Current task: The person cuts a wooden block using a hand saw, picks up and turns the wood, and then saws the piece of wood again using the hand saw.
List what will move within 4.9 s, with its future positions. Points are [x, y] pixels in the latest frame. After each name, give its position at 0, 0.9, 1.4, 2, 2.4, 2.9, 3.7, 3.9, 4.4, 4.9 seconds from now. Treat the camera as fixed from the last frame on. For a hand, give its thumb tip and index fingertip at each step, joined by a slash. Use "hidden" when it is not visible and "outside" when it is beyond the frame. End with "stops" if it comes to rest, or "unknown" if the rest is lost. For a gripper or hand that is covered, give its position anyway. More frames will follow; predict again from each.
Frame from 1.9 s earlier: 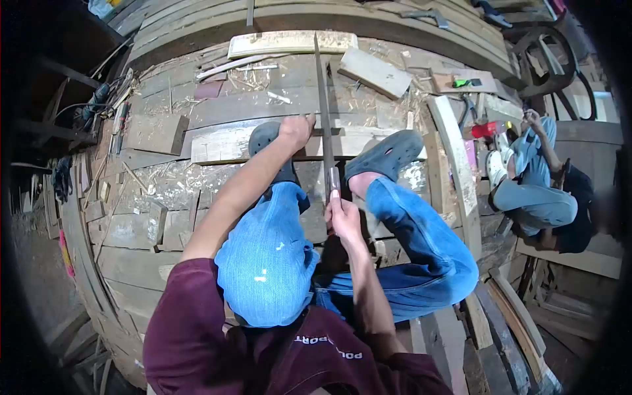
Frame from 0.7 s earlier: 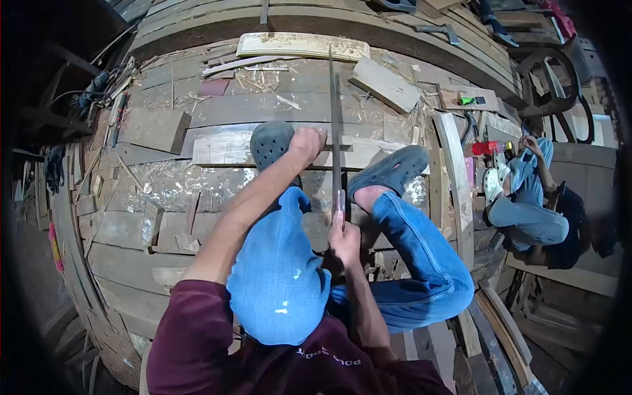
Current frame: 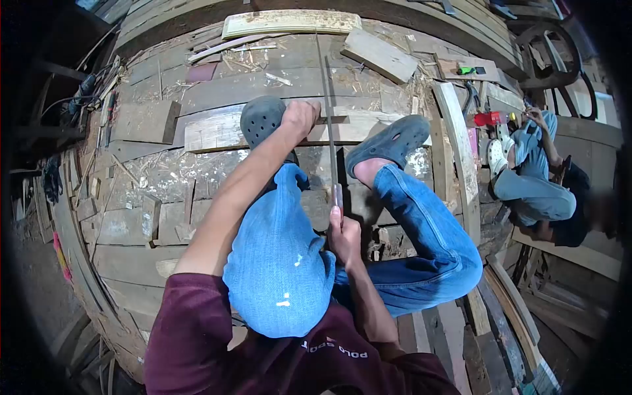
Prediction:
hand saw with reddish wooden handle: [331, 143] [333, 154] [334, 152] [352, 138] [338, 93] [327, 86] [330, 96] [327, 85] [325, 87] [323, 91]
right hand: [333, 212]/[332, 234] [341, 232]/[339, 255] [342, 229]/[340, 252] [359, 234]/[350, 249] [342, 161]/[336, 187] [332, 150]/[332, 173] [335, 153]/[330, 177] [341, 148]/[336, 175] [346, 139]/[342, 168] [341, 142]/[339, 171]

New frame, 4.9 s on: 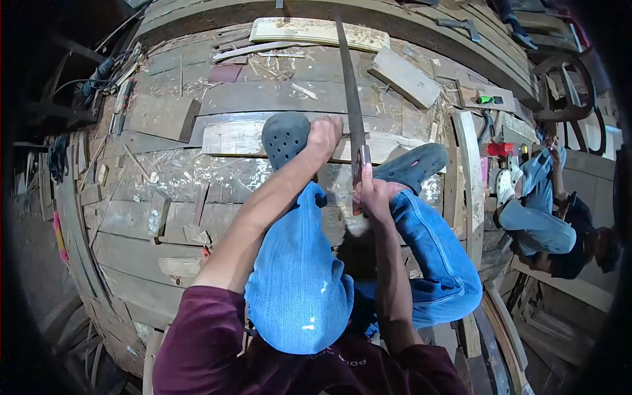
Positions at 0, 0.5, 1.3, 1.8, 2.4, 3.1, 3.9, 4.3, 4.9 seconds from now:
hand saw with reddish wooden handle: [354, 114] [359, 146] [357, 177] [420, 153] [352, 113] [350, 108] [361, 155] [371, 126] [356, 112]
right hand: [366, 168]/[361, 195] [366, 209]/[359, 236] [359, 247]/[352, 268] [409, 260]/[396, 278] [363, 161]/[359, 188] [366, 151]/[364, 181] [367, 217]/[359, 243] [374, 182]/[365, 208] [362, 157]/[356, 185]

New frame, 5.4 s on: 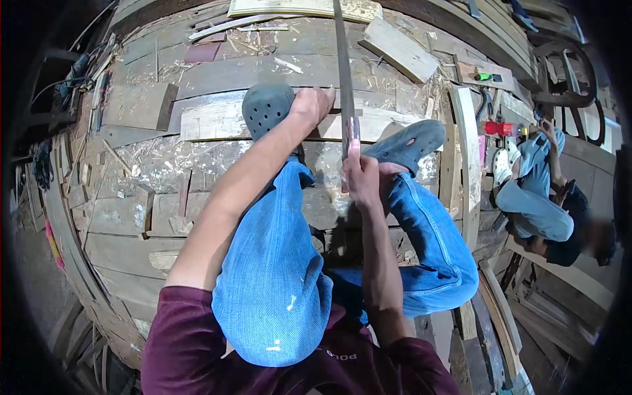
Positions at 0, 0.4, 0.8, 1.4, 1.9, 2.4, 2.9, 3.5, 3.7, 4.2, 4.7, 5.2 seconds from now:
hand saw with reddish wooden handle: [346, 89] [344, 89] [342, 84] [348, 108] [355, 125] [358, 129] [354, 118] [351, 108] [351, 107] [352, 113] [346, 111] [346, 119]
left hand: [323, 101]/[323, 96] [323, 101]/[323, 97] [322, 102]/[324, 94] [323, 99]/[324, 93] [322, 109]/[325, 101] [325, 115]/[322, 110] [322, 123]/[323, 110] [320, 115]/[319, 114] [321, 116]/[322, 115] [319, 105]/[322, 99] [322, 102]/[324, 98] [322, 102]/[325, 94]
right hand: [352, 145]/[348, 174] [346, 146]/[339, 175] [355, 173]/[344, 163] [342, 206]/[345, 204] [358, 214]/[359, 211] [358, 202]/[355, 209] [349, 189]/[350, 199] [348, 194]/[346, 212] [358, 189]/[348, 207] [359, 196]/[350, 217] [349, 183]/[344, 210] [344, 191]/[337, 215]

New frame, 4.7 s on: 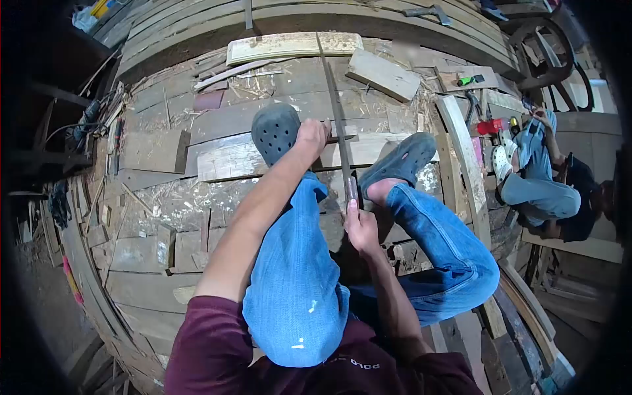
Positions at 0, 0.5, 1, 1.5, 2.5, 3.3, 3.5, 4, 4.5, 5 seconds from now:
hand saw with reddish wooden handle: [341, 138] [342, 146] [342, 144] [341, 143] [343, 143] [342, 144] [343, 146] [347, 163] [342, 135] [344, 146]
right hand: [353, 201]/[352, 226] [349, 209]/[347, 232] [350, 212]/[348, 234] [347, 212]/[346, 234] [349, 205]/[346, 228] [346, 208]/[345, 233] [350, 215]/[350, 239] [357, 229]/[357, 252] [349, 198]/[348, 224] [355, 214]/[356, 237]

